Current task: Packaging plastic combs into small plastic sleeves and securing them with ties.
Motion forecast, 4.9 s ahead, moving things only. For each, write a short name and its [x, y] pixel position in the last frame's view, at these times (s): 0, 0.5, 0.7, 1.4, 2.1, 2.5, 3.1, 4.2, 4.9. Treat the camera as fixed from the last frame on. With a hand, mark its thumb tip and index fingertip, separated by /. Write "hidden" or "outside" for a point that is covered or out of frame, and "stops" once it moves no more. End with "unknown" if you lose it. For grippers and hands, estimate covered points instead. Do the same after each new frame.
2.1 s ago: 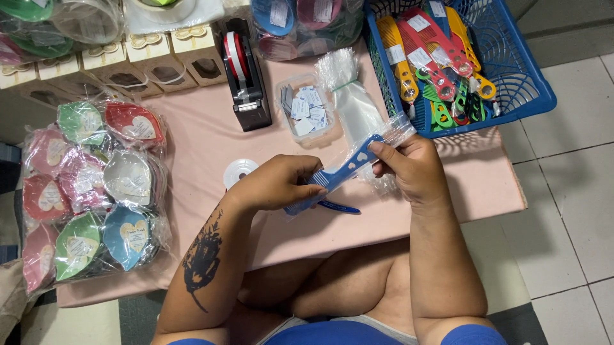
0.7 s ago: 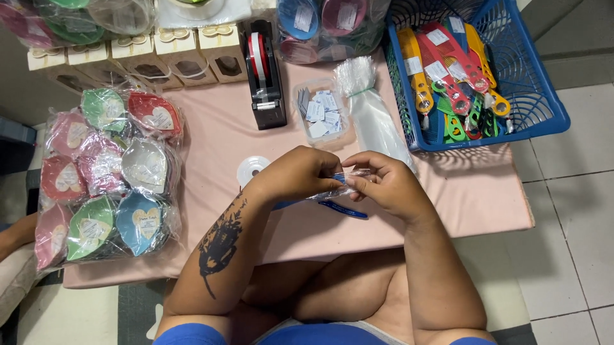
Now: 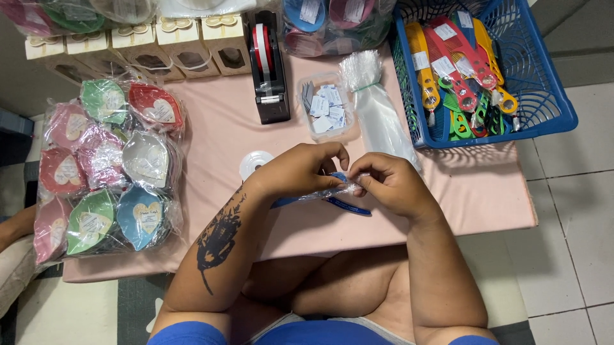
right hand: [360, 178]/[351, 176] [369, 175]/[356, 171] [362, 201]/[352, 176] [353, 181]/[353, 179] [360, 172]/[358, 168] [357, 178]/[351, 170] [356, 175]/[353, 174] [359, 188]/[354, 180] [357, 188]/[351, 188]

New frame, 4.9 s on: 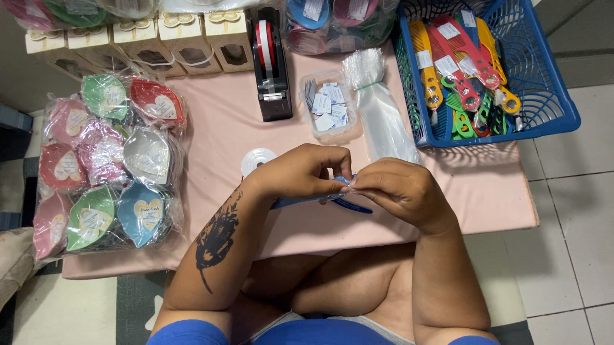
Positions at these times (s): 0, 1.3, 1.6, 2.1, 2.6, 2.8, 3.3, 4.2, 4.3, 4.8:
blue comb in clear plastic sleeve: [309, 196] [309, 195] [311, 196] [290, 198] [298, 217] [287, 200] [281, 194] [266, 205] [264, 205] [239, 209]
left hand: [344, 188]/[344, 180] [342, 190]/[343, 166] [347, 195]/[345, 172] [337, 197]/[345, 189] [344, 208]/[343, 209] [338, 206]/[335, 199] [322, 193]/[327, 187] [313, 202]/[316, 197] [312, 202]/[315, 198] [288, 183]/[290, 182]
right hand: [359, 188]/[354, 188] [360, 183]/[356, 178] [357, 186]/[354, 184] [357, 190]/[355, 192] [357, 206]/[352, 206] [352, 203]/[349, 202] [343, 186]/[338, 184] [331, 188]/[331, 201] [329, 185]/[335, 203] [318, 184]/[317, 177]

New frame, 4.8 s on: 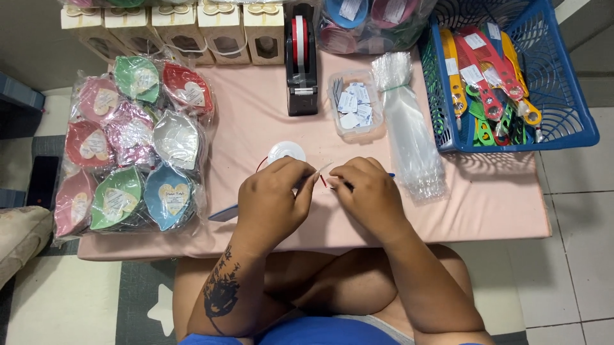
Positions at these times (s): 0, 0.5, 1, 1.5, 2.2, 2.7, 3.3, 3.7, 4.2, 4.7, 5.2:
blue comb in clear plastic sleeve: [259, 199] [255, 195] [296, 188] [331, 161] [349, 166] [358, 161] [354, 160] [356, 159] [328, 164] [350, 169] [342, 170]
red twist tie: [323, 180] [317, 180] [350, 167] [392, 156] [389, 167] [387, 158] [387, 153] [391, 152] [392, 154] stops
left hand: [309, 177]/[310, 176] [305, 172]/[304, 171] [340, 181]/[343, 182] [389, 160]/[386, 161] [385, 172]/[381, 177] [384, 164]/[385, 159] [382, 158]/[386, 150] [382, 156]/[390, 150] [386, 155]/[390, 161] [389, 159]/[398, 159] [388, 169]/[391, 154]
right hand: [334, 181]/[334, 175] [323, 184]/[326, 185] [357, 177]/[354, 166] [394, 161]/[394, 156] [388, 175]/[390, 168] [389, 160]/[386, 159] [390, 153]/[386, 153] [392, 152]/[389, 152] [397, 157]/[391, 156] stops

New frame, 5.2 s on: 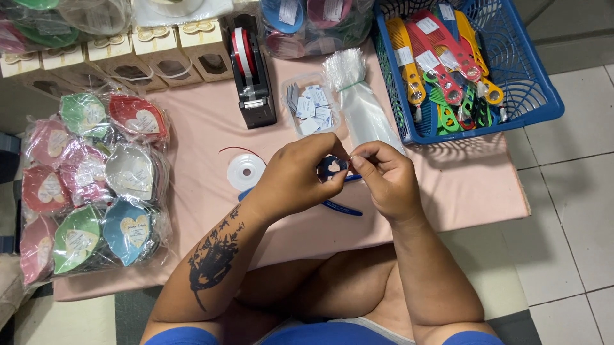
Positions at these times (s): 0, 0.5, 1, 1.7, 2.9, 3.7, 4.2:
left hand: [343, 173]/[343, 157] [341, 174]/[339, 167] [337, 167]/[335, 166] [334, 169]/[336, 161] [343, 166]/[345, 164] [340, 160]/[343, 158] [344, 161]/[342, 160]

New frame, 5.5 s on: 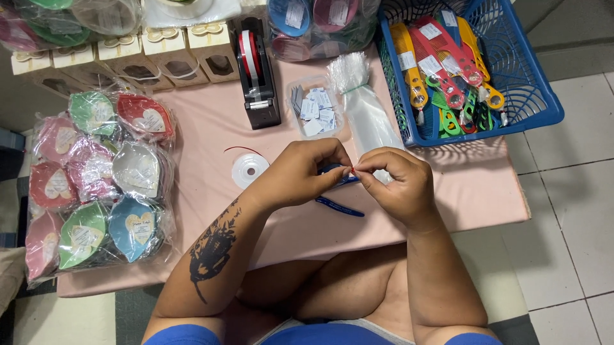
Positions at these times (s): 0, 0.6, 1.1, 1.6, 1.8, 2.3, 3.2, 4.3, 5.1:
blue comb in clear plastic sleeve: [317, 179] [301, 183] [302, 182] [317, 178] [319, 177] [311, 180] [295, 185] [373, 172] [467, 44]
left hand: [344, 173]/[345, 169] [348, 173]/[346, 168] [346, 159]/[342, 168] [348, 175]/[350, 161] [353, 175]/[359, 167] [357, 166]/[358, 161] [344, 170]/[347, 166] [335, 185]/[338, 180] [306, 292]/[314, 293]
right hand: [355, 170]/[358, 170] [358, 175]/[360, 168] [353, 169]/[354, 164] [360, 173]/[361, 171] [364, 169]/[363, 168] [372, 161]/[367, 161] [358, 167]/[355, 168] [450, 122]/[446, 123] [496, 89]/[515, 68]

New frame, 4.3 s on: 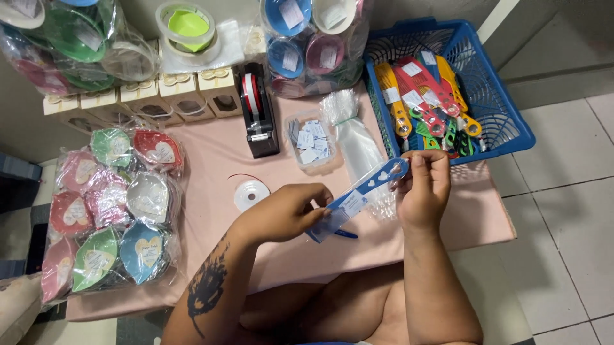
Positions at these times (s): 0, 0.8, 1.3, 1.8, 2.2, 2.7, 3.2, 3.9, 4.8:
blue comb in clear plastic sleeve: [356, 199] [432, 90] [409, 88] stops
empty clear plastic sleeve: hidden hidden [369, 160] [367, 164] [319, 177] [321, 186] [322, 192] [317, 177] [320, 180]
blue plastic comb: hidden hidden hidden hidden hidden hidden hidden [464, 113] [366, 148]
left hand: [322, 211]/[326, 207] [301, 319]/[309, 320] [106, 278]/[108, 289] [339, 315]/[340, 324] [314, 178]/[324, 169] [328, 162]/[339, 166] [330, 168]/[338, 176] [330, 167]/[339, 170] [320, 162]/[329, 160]
right hand: [423, 155]/[420, 156] [462, 127]/[475, 109] [367, 192]/[369, 178] [382, 191]/[379, 182] [336, 235]/[331, 223] [431, 140]/[429, 141] [410, 145]/[429, 143] [489, 111]/[497, 111] [369, 168]/[365, 163]

